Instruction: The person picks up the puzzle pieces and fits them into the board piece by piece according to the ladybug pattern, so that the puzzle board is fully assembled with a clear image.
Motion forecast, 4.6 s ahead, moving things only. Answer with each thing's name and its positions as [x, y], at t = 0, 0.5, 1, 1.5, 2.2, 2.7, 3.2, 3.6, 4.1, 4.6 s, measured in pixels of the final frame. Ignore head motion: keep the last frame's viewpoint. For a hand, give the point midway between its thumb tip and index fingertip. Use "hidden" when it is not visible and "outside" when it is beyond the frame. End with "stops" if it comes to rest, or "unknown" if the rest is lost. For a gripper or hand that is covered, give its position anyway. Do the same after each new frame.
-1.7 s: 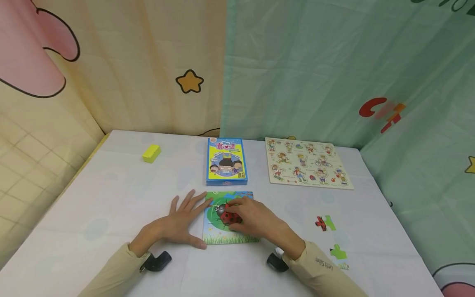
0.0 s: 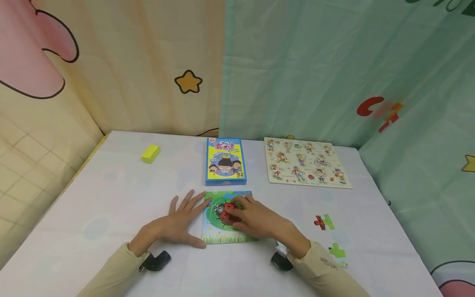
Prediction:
red and green puzzle piece: [324, 222] [324, 222] [324, 222] [324, 222] [324, 222] [325, 223] [320, 219] [307, 213] [279, 210] [249, 212]
right hand: [226, 219] [243, 219] [271, 219] [300, 220] [325, 225] [328, 223] [323, 224] [309, 219] [281, 217] [253, 218]

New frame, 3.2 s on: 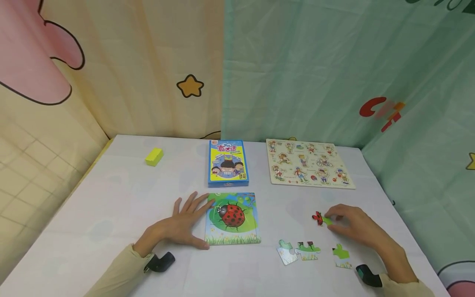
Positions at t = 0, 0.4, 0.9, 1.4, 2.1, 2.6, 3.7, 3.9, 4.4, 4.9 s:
red and green puzzle piece: [322, 219] [308, 213] [281, 211] [251, 213] [245, 214] stops
right hand: [326, 225] [312, 220] [284, 217] [255, 218] [248, 221] [248, 222] [248, 220] stops

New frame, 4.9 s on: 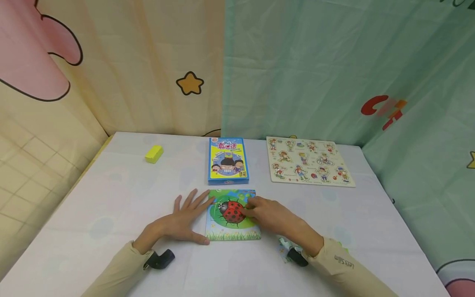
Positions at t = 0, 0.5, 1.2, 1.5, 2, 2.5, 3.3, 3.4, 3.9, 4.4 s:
pale blue and green corner puzzle piece: [284, 247] [284, 247] [284, 247] [287, 250] [286, 251] [274, 243] [235, 230] [230, 228] [220, 228] [217, 227]
right hand: [245, 217] [250, 213] [278, 247] [281, 253] [281, 254] [273, 249] [232, 235] [228, 234] [216, 229] [214, 230]

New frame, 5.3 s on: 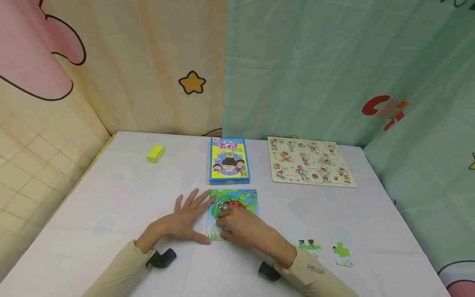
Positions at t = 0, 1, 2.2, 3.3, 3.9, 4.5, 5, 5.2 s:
puzzle piece with ladybug legs: [310, 247] hidden [307, 249] [296, 236] [254, 224] [234, 229] stops
right hand: [216, 232] [259, 239] [303, 252] [291, 239] [252, 228] [235, 232] [231, 233] [231, 233]

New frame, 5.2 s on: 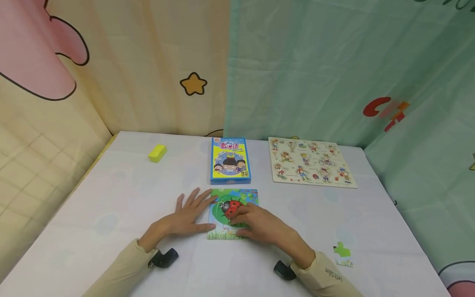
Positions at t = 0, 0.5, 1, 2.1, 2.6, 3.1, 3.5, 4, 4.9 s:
right hand: [231, 233] [232, 233] [232, 233] [231, 233] [230, 232] [233, 231] [232, 231] [232, 232] [268, 230]

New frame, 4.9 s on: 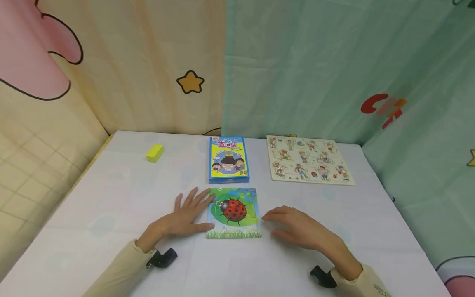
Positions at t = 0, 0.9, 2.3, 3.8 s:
lime green and white corner puzzle piece: hidden [341, 252] [292, 226] hidden
right hand: [267, 229] [332, 251] [288, 231] unknown

